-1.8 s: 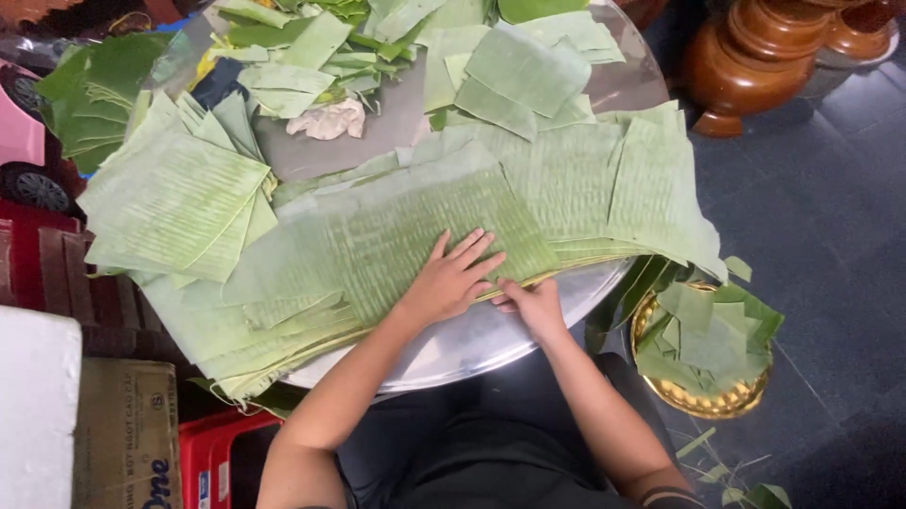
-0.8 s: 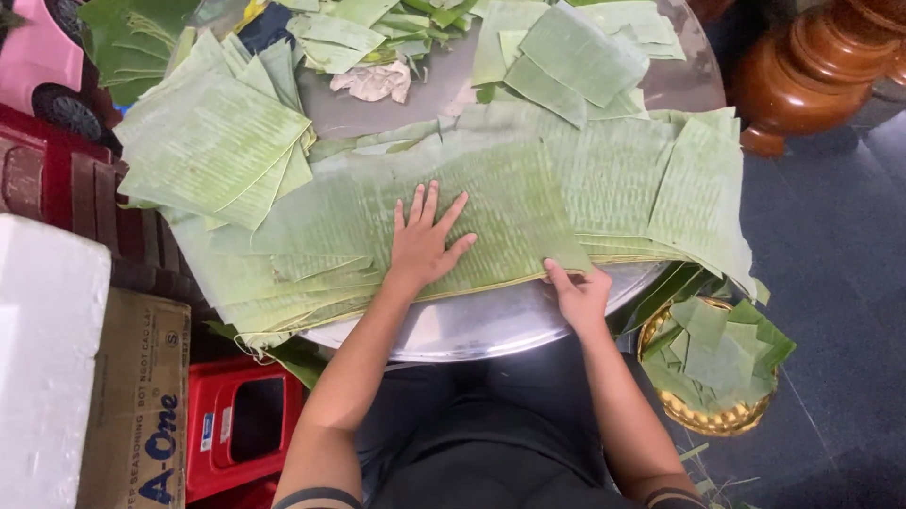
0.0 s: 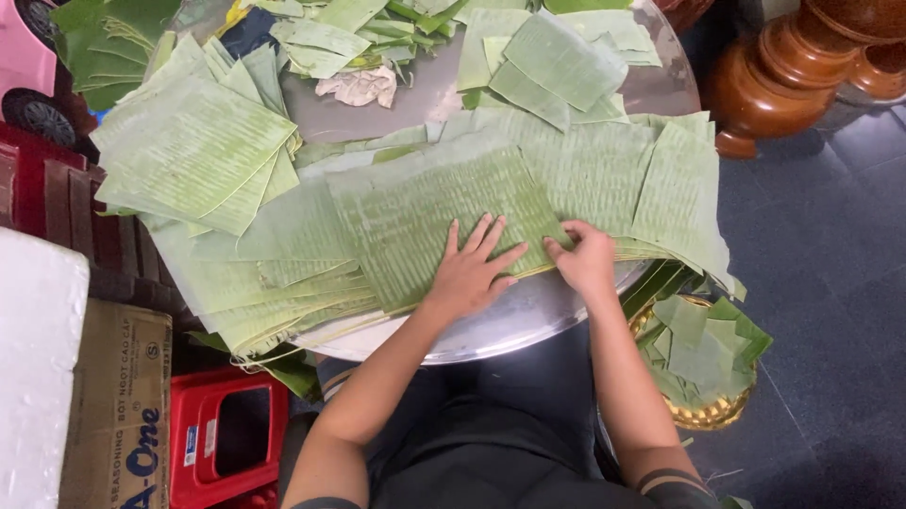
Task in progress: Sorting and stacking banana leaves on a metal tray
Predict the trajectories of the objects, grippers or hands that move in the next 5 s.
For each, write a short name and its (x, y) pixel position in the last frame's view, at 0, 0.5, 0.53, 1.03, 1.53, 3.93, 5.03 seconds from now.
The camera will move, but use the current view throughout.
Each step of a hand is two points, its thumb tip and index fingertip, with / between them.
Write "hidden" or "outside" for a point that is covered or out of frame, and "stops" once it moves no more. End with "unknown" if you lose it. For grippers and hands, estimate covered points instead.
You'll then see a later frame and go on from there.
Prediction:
ribbed banana leaf sheet: (446, 223) (440, 209) (439, 207) (429, 194) (428, 182) (413, 201) (195, 84)
left hand: (514, 281)/(526, 247) (502, 248)/(512, 216) (502, 242)/(509, 210) (497, 227)/(529, 198) (505, 219)/(522, 194) (448, 247)/(449, 231) (194, 158)/(195, 132)
right hand: (546, 242)/(559, 228) (557, 221)/(566, 213) (555, 215)/(564, 208) (544, 187)/(552, 173) (539, 199)/(544, 199) (756, 346)/(757, 341) (314, 105)/(317, 75)

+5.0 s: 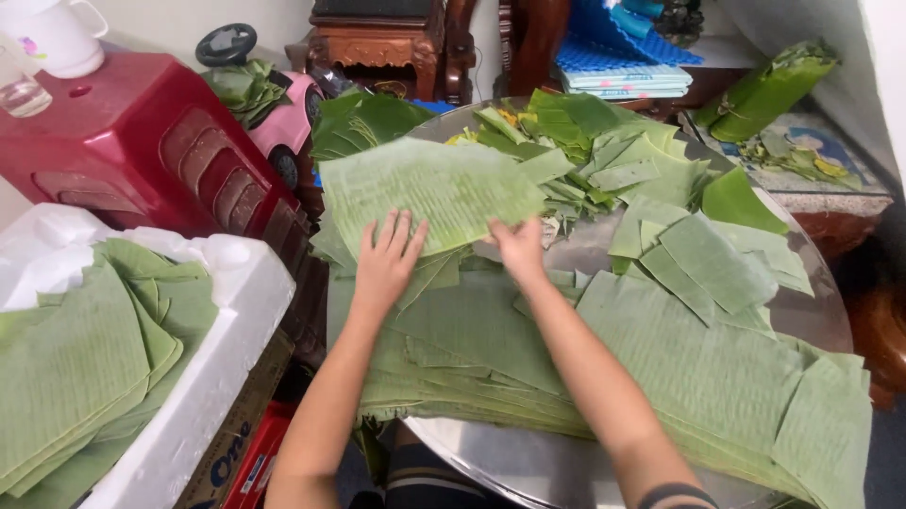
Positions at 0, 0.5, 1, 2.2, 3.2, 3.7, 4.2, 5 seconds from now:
ribbed banana leaf sheet: (425, 191) (390, 222) stops
squarish banana leaf sheet: (672, 353) (672, 353) (648, 338) (495, 321) (521, 308) (523, 319) (518, 320) (477, 323)
long banana leaf piece: hidden hidden hidden (791, 460) (776, 372) outside (870, 507) (770, 365)
left hand: (414, 245)/(425, 228) (436, 316)/(416, 298) (546, 355)/(526, 336) (434, 379)/(445, 371) (648, 364)/(667, 351) (631, 379)/(649, 336) (624, 378)/(645, 356) (563, 380)/(594, 349)
right hand: (495, 228)/(506, 208) (569, 391)/(569, 361) (620, 393)/(627, 390) (714, 440)/(695, 448) (779, 409)/(770, 413) outside unknown

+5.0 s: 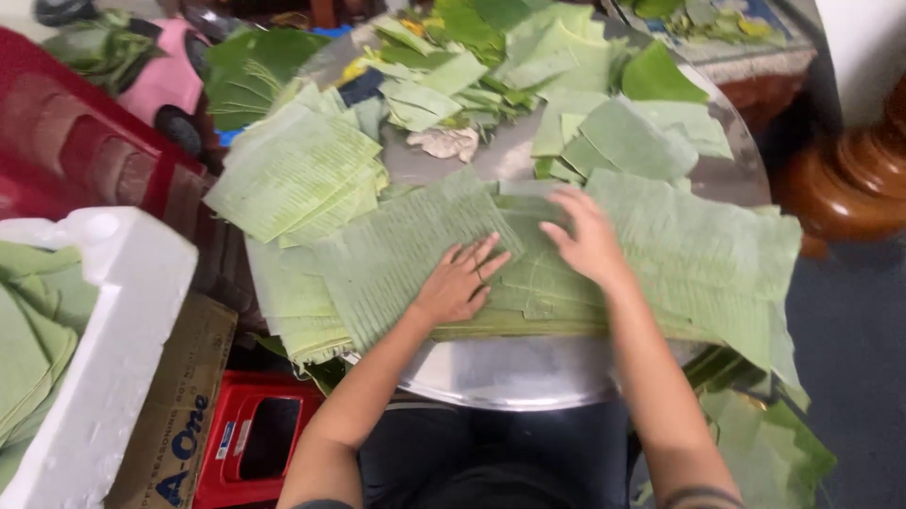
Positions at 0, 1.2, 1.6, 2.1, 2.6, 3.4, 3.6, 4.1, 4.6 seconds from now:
squarish banana leaf sheet: (413, 254) (427, 249) (452, 245) (458, 223) (453, 216) stops
left hand: (487, 288)/(511, 252) (504, 264)/(499, 269) (492, 263)/(493, 248) (493, 259)/(496, 235) (492, 273)/(501, 238) (488, 268)/(497, 237) (488, 270)/(497, 238) stops

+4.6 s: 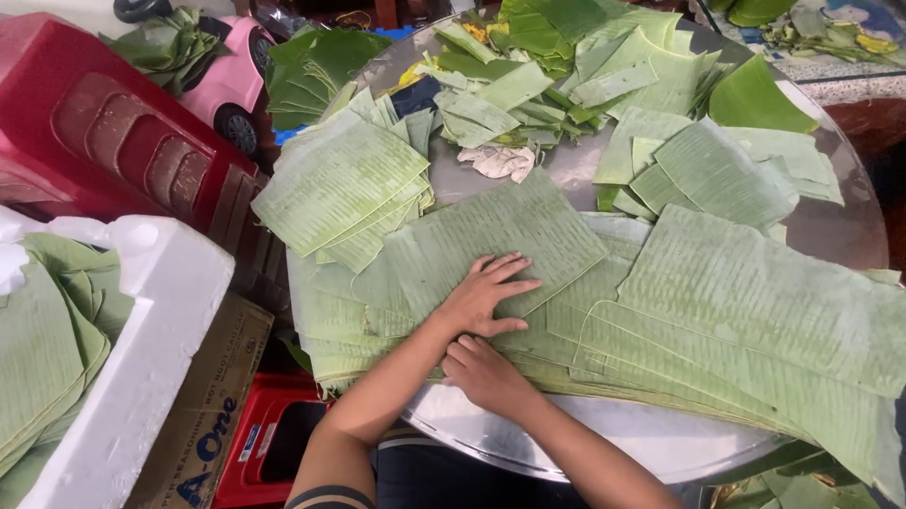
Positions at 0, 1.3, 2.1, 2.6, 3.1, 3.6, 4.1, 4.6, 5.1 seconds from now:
squarish banana leaf sheet: (495, 247) (475, 278) (472, 283) (473, 282) (480, 298) (498, 304) (534, 325) (550, 330) (576, 261)
thin leaf edge strip: hidden (557, 381) (583, 423) hidden hidden hidden hidden hidden hidden
left hand: (525, 326)/(541, 284) (518, 336)/(540, 320) (580, 308)/(600, 293) (581, 334)/(596, 307) (567, 325)/(566, 327) (569, 368)/(571, 366) (447, 345)/(418, 315) (452, 358)/(411, 312) (451, 297)/(437, 269)
right hand: (441, 384)/(454, 373) (569, 414)/(575, 412) (605, 476)/(609, 474) unknown

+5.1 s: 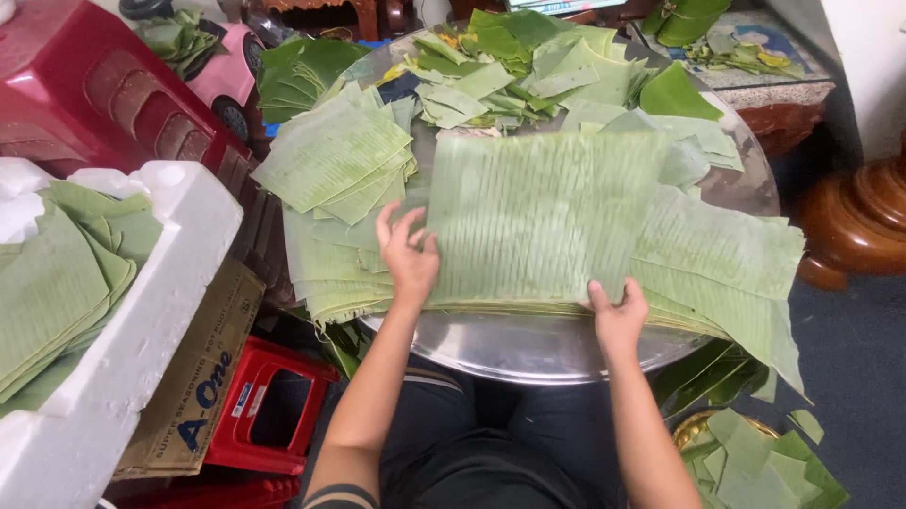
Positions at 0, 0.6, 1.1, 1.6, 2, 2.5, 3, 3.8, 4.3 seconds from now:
squarish banana leaf sheet: (538, 215) (515, 235) (518, 234) (510, 232) (511, 232) (514, 232) (493, 243) (509, 242) (495, 245)
left hand: (435, 238)/(424, 210) (553, 318)/(561, 280) (528, 317)/(535, 277) (507, 315)/(510, 269) (504, 313)/(506, 268) (503, 314)/(509, 274) (525, 324)/(543, 297) stops
right hand: (597, 286)/(607, 284) (586, 278)/(593, 272) (587, 280)/(593, 271) (589, 282)/(597, 273) (588, 283)/(598, 274) (587, 282)/(595, 274) (548, 287)/(554, 268) (585, 271)/(592, 255) (547, 284)/(550, 252)

